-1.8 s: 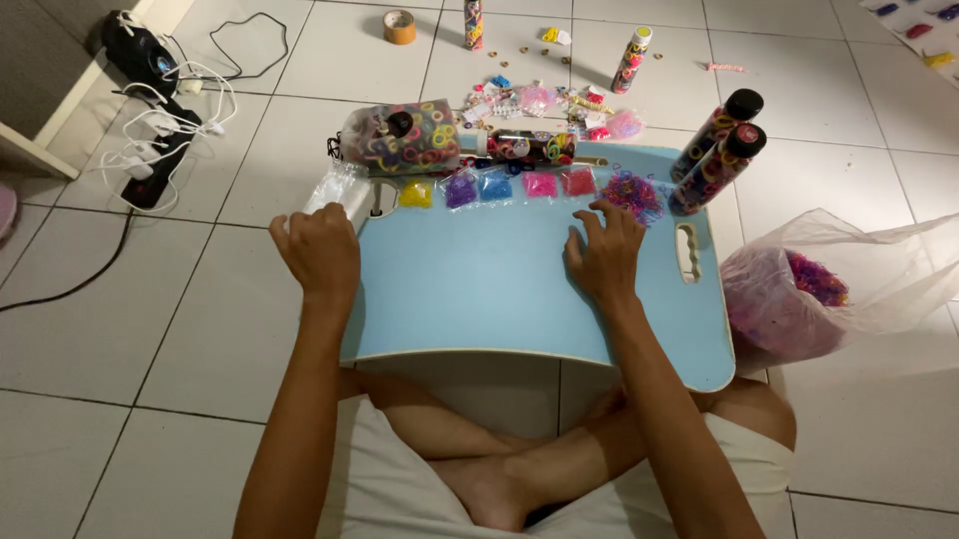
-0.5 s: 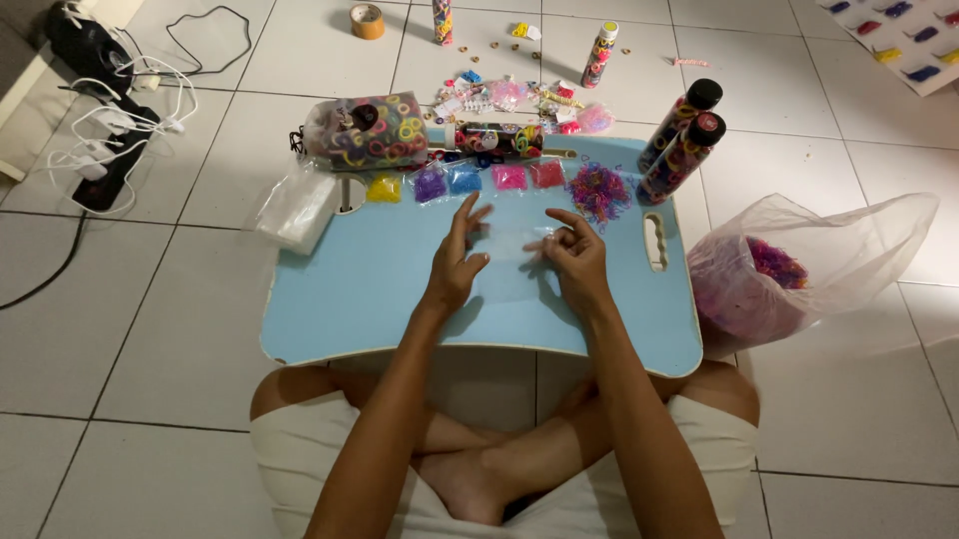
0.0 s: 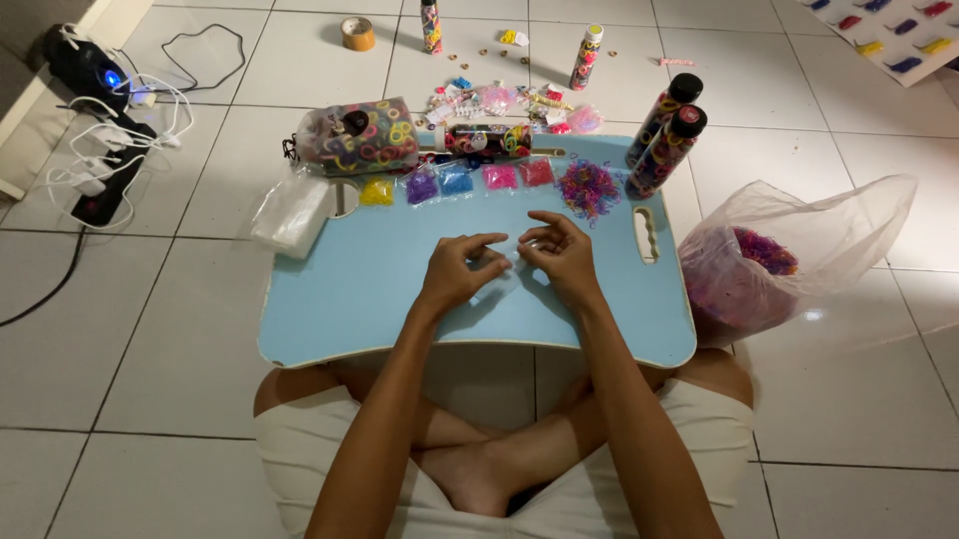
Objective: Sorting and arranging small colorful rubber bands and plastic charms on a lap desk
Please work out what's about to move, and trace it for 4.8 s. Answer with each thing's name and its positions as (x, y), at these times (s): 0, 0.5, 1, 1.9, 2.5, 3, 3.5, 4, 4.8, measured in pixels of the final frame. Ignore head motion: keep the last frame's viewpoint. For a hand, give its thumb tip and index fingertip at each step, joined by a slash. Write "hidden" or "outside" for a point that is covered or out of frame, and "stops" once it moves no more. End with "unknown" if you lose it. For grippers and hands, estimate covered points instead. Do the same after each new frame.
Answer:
small clear plastic bag: (505, 255) (485, 239) (409, 221) (243, 189) (308, 209) (358, 224) (348, 244) stops
small clear plastic bag: hidden hidden hidden hidden hidden hidden hidden (209, 309) (204, 359)
left hand: (505, 266)/(510, 238) (473, 231)/(464, 214) (433, 223)/(402, 201) (269, 197)/(248, 184) (294, 179)/(245, 138) (398, 247)/(395, 233) (390, 252)/(384, 232) (250, 332)/(217, 320) (195, 371)/(195, 368)
right hand: (518, 248)/(530, 211) (515, 242)/(528, 203) (508, 243)/(509, 231) (588, 230)/(596, 224) (597, 225)/(600, 223) (594, 223)/(601, 223) (549, 228)/(554, 228) (634, 217)/(637, 215) (569, 219)/(572, 216)

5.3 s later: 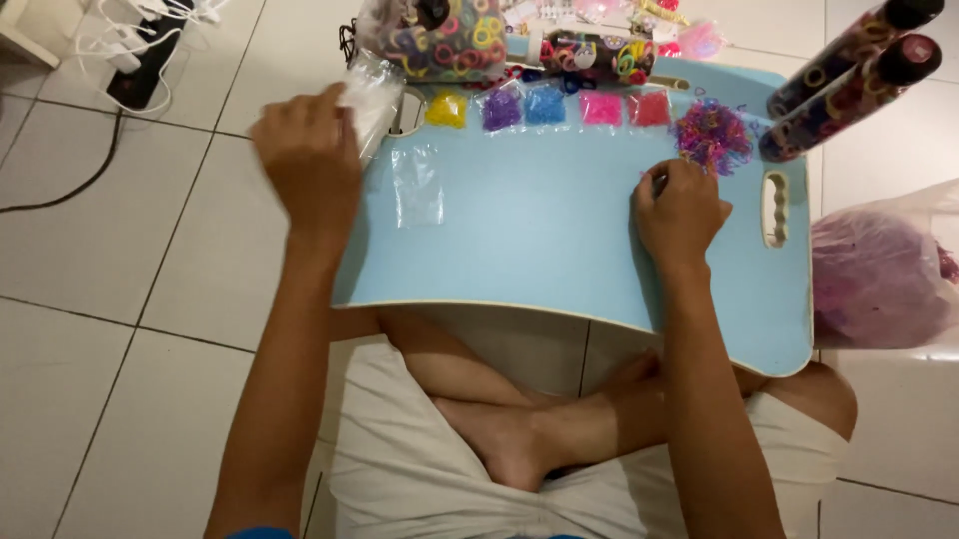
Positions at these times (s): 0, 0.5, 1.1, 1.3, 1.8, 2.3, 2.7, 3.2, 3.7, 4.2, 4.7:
small clear plastic bag: (418, 186) (418, 186) (455, 174) (449, 167) (427, 199) (409, 224) (409, 224) (420, 174) (399, 179) (376, 239) (376, 239)
small clear plastic bag: (354, 99) (385, 105) (413, 156) (413, 156) (407, 142) (411, 173) (411, 173) (409, 159) (400, 160) (402, 191) (402, 191)
left hand: (348, 113)/(341, 92) (420, 103)/(413, 85) (471, 213)/(474, 201) (466, 202)/(473, 184) (410, 164)/(419, 162) (580, 201)/(587, 183) (602, 205)/(611, 165) (439, 207)/(443, 183) (421, 212)/(424, 197) (581, 209)/(582, 174) (591, 188)/(591, 172)
right hand: (648, 179)/(656, 182) (609, 166)/(613, 168) (717, 179)/(719, 172) (705, 180)/(709, 171) (687, 179)/(687, 169) (715, 195)/(715, 183) (690, 193)/(689, 182) (685, 188)/(686, 179) (668, 177)/(668, 174) (629, 185)/(619, 176) (619, 185)/(614, 182)

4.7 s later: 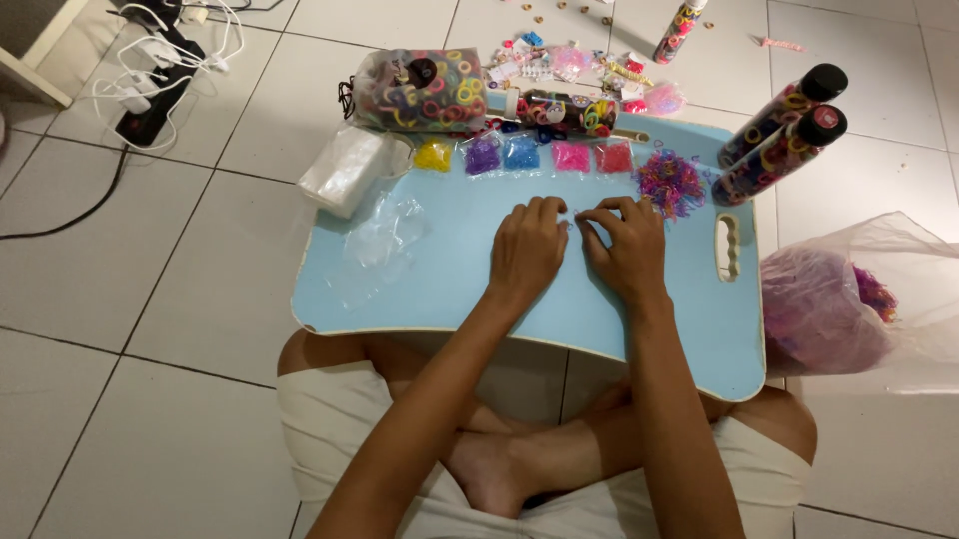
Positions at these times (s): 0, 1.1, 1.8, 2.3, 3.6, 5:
dark purple rubber band: (565, 220) hidden hidden hidden (494, 208) hidden
left hand: (561, 224)/(560, 210) (473, 204)/(473, 200) (488, 206)/(492, 196) (505, 215)/(510, 200) (473, 206)/(478, 171) (520, 236)/(520, 235)
right hand: (586, 222)/(581, 219) (611, 225)/(610, 206) (663, 231)/(670, 217) (608, 218)/(607, 215) (566, 257)/(537, 214) (544, 217)/(544, 219)

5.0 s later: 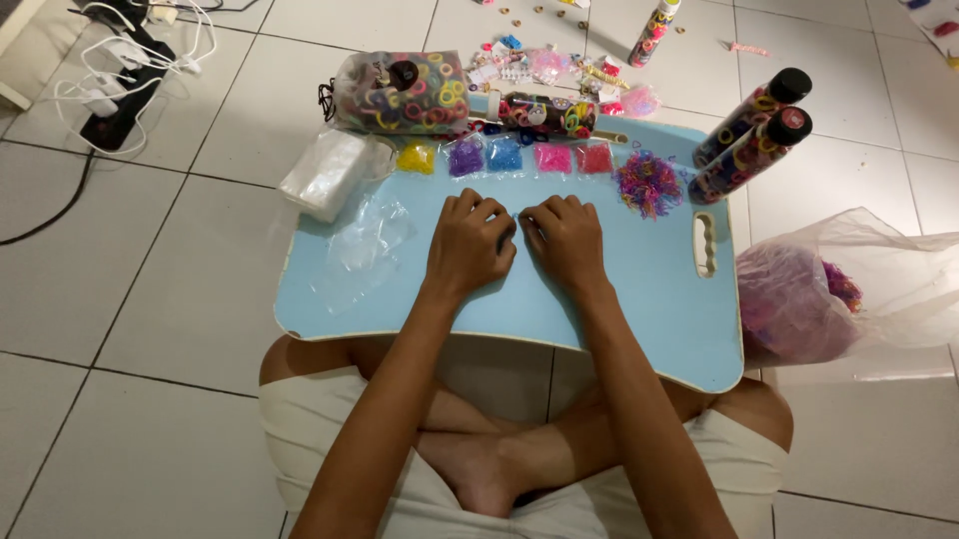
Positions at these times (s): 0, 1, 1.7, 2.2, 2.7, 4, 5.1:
left hand: (506, 237)/(506, 236) (468, 210)/(471, 188) (465, 206)/(466, 183) (468, 205)/(469, 185) (469, 206)/(470, 186) (442, 202)/(445, 176) (388, 269)/(333, 232)
right hand: (530, 218)/(529, 220) (658, 226)/(666, 228) (663, 218)/(671, 220) (576, 214)/(582, 214) (642, 227)/(661, 224) (598, 215)/(602, 215) (609, 220)/(609, 215)

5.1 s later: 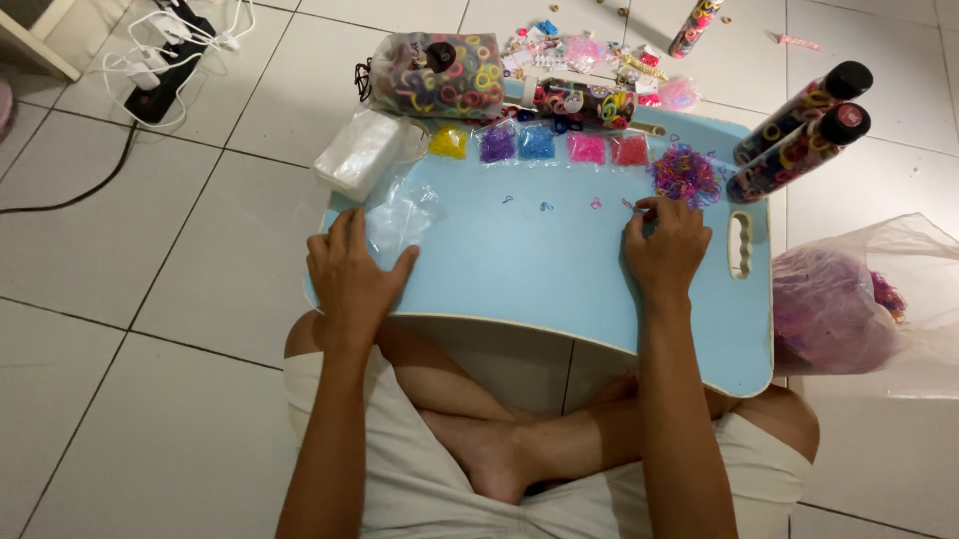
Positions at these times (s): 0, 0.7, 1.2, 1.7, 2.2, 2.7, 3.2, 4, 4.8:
small clear plastic bag: (384, 243) (404, 228) (376, 239) (376, 239) (378, 228) (357, 241) stops
small clear plastic bag: (408, 213) (413, 209) (391, 206) (391, 206) (402, 209) (383, 212) stops
left hand: (415, 251)/(362, 211) (437, 228)/(407, 196) (490, 223)/(486, 196) (465, 213)/(464, 193) (426, 259)/(388, 211) (470, 249)/(458, 208) (546, 246)/(544, 213) (465, 201)/(465, 210) (468, 204)/(467, 178)
right hand: (640, 214)/(641, 210) (639, 214)/(638, 211) (623, 216)/(629, 208) (698, 237)/(700, 218) (694, 232)/(699, 219) (686, 221)/(694, 223) (593, 221)/(600, 221) (611, 204)/(609, 209) (679, 231)/(671, 210)

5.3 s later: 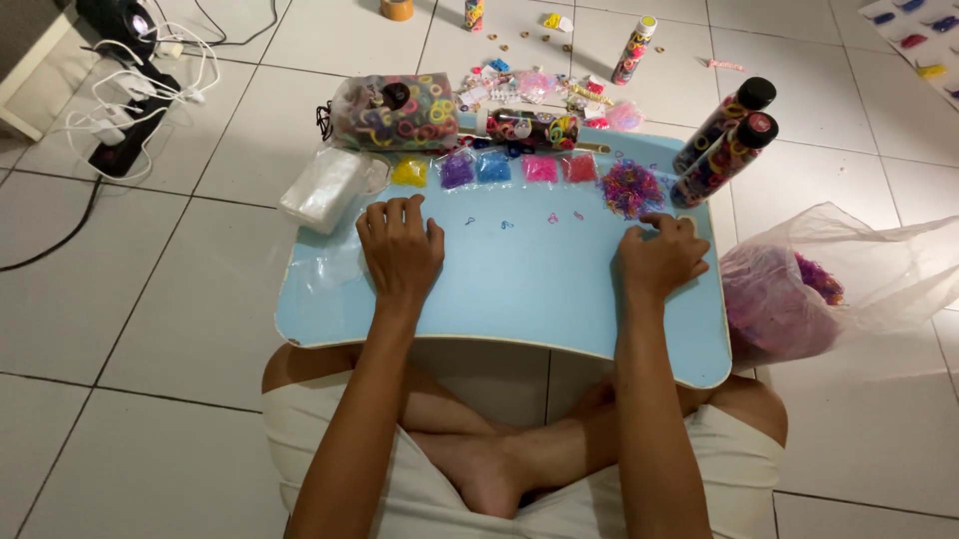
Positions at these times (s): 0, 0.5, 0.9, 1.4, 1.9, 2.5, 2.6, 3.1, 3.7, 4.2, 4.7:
purple rubber band: hidden hidden hidden hidden (519, 244) (513, 243) (510, 242) (489, 238) (467, 223) stops
left hand: (425, 222)/(422, 202) (426, 223)/(422, 203) (425, 222)/(422, 203) (427, 222)/(423, 203) (423, 220)/(424, 203) (451, 235)/(454, 222) (452, 235)/(454, 222) (457, 237)/(457, 224) (464, 243)/(459, 213) (406, 221)/(396, 182) (436, 227)/(441, 198)
right hand: (643, 235)/(646, 226) (635, 217)/(645, 221) (628, 214)/(636, 216) (573, 225)/(577, 227) (549, 237)/(539, 226) (543, 248)/(524, 242) (537, 250)/(524, 249) (521, 264)/(505, 246) (513, 269)/(474, 226) (610, 235)/(604, 202) (581, 228)/(572, 213)

